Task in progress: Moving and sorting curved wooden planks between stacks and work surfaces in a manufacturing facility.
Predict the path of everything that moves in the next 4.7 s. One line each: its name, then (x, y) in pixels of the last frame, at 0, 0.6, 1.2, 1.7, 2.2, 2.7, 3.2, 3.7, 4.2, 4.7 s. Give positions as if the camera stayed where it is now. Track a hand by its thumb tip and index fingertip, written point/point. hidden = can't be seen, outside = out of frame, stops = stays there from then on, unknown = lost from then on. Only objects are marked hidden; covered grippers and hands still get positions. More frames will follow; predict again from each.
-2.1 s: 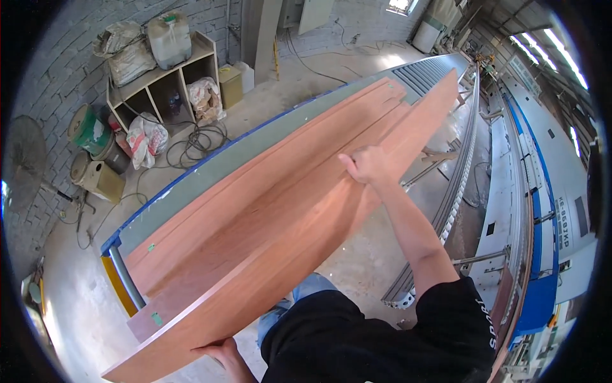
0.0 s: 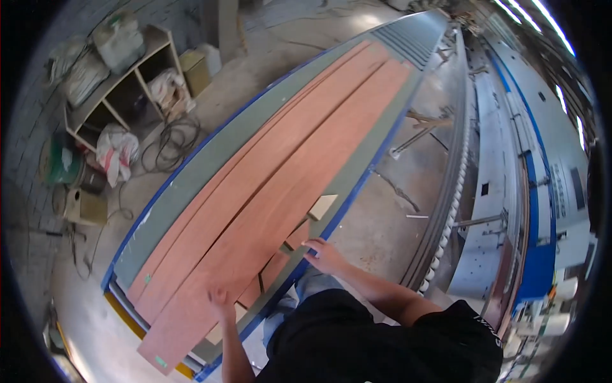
long reddish wooden plank with green label: (282, 204) (282, 204) (223, 286) (230, 276) (252, 238) stops
left hand: (222, 295)/(214, 291) (178, 372)/(171, 375) (152, 361)/(158, 363) (154, 361)/(158, 364) (162, 343)/(157, 337) (369, 355)/(372, 354) (450, 354)/(451, 359) (455, 365)/(459, 363) (450, 373)/(458, 369) (451, 375)/(458, 370)
right hand: (301, 257)/(299, 245) (261, 307)/(262, 301) (254, 296)/(266, 294) (248, 299)/(261, 297) (247, 322)/(252, 318) (364, 382)/(382, 368) (439, 372)/(454, 366) (459, 378)/(464, 379) outside outside

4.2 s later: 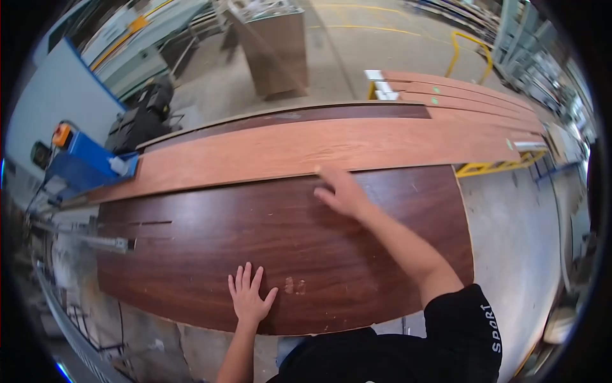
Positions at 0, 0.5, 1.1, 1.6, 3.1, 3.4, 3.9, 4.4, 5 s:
long reddish wooden plank with green label: (316, 146) (289, 149) (283, 151) (276, 175) (338, 234) (379, 232) (443, 222) (461, 220) (437, 262)
left hand: (273, 289)/(258, 268) (275, 287)/(260, 268) (275, 286)/(261, 267) (276, 285)/(261, 267) (343, 265)/(333, 242) (367, 250)/(358, 225) (367, 203)/(360, 199) (370, 202)/(357, 201) (424, 247)/(403, 249)
right hand: (319, 191)/(320, 172) (319, 128)/(322, 113) (336, 127)/(337, 112) (334, 149)/(337, 129) (388, 209)/(395, 187) (438, 200)/(446, 185) (457, 197)/(454, 179) (473, 198)/(471, 178) (513, 222)/(518, 207)

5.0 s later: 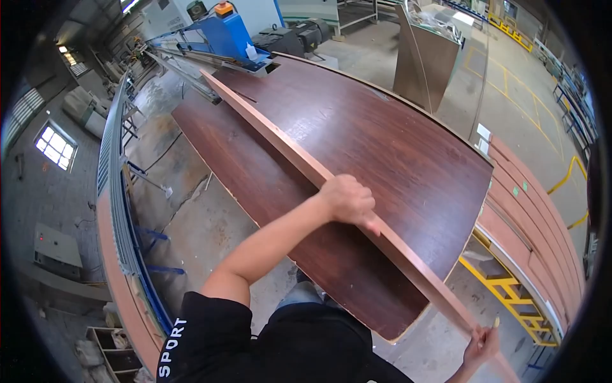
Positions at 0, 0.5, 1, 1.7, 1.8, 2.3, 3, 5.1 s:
long reddish wooden plank with green label: (368, 235) (359, 265) (345, 262) (347, 261) (345, 260) (325, 241) (332, 231) (115, 348)
left hand: (376, 228)/(358, 206) (382, 277)/(356, 252) (326, 243)/(304, 222) (314, 234)/(314, 219) (316, 235)/(314, 218) (309, 230)/(303, 209) (271, 209)/(286, 212) outside
right hand: (477, 333)/(494, 324) (486, 363)/(487, 365) (445, 342)/(462, 332) (440, 338)/(456, 329) (438, 339)/(456, 327) (402, 314)/(424, 293) (377, 270)/(398, 272) (90, 371)/(86, 361)

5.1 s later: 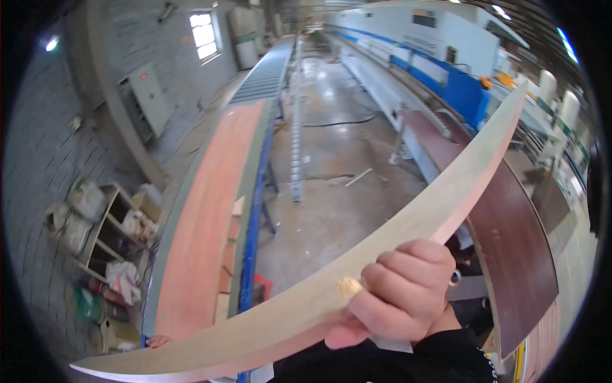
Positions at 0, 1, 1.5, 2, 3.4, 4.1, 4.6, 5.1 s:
long reddish wooden plank with green label: (344, 282) (187, 197) (172, 216) (171, 271) (181, 263) (182, 239) (184, 222) (184, 222)
left hand: outside (188, 341)/(188, 343) (176, 307)/(176, 297) (181, 290)/(186, 286) (210, 272)/(194, 279) (213, 276)/(196, 282) (207, 275)/(194, 280) (227, 252)/(234, 250)
right hand: (328, 323)/(359, 292) (165, 199)/(170, 189) (179, 199)/(181, 200) (174, 199)/(179, 200) (180, 232)/(171, 228) (180, 234)/(173, 222) (229, 271)/(223, 263) (237, 272)/(226, 247)

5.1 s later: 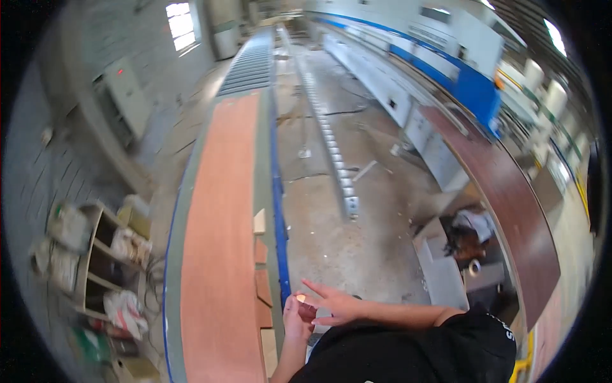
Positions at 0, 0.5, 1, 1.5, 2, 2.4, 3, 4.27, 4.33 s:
left hand: (291, 297)/(299, 293) (429, 263)/(435, 261) (499, 242)/(495, 242) (504, 229)/(505, 228) (502, 218)/(505, 212) stops
right hand: (316, 321)/(299, 297) (435, 285)/(438, 261) (492, 259)/(492, 243) (511, 255)/(514, 255) (526, 277)/(527, 279) (534, 290)/(540, 291) stops

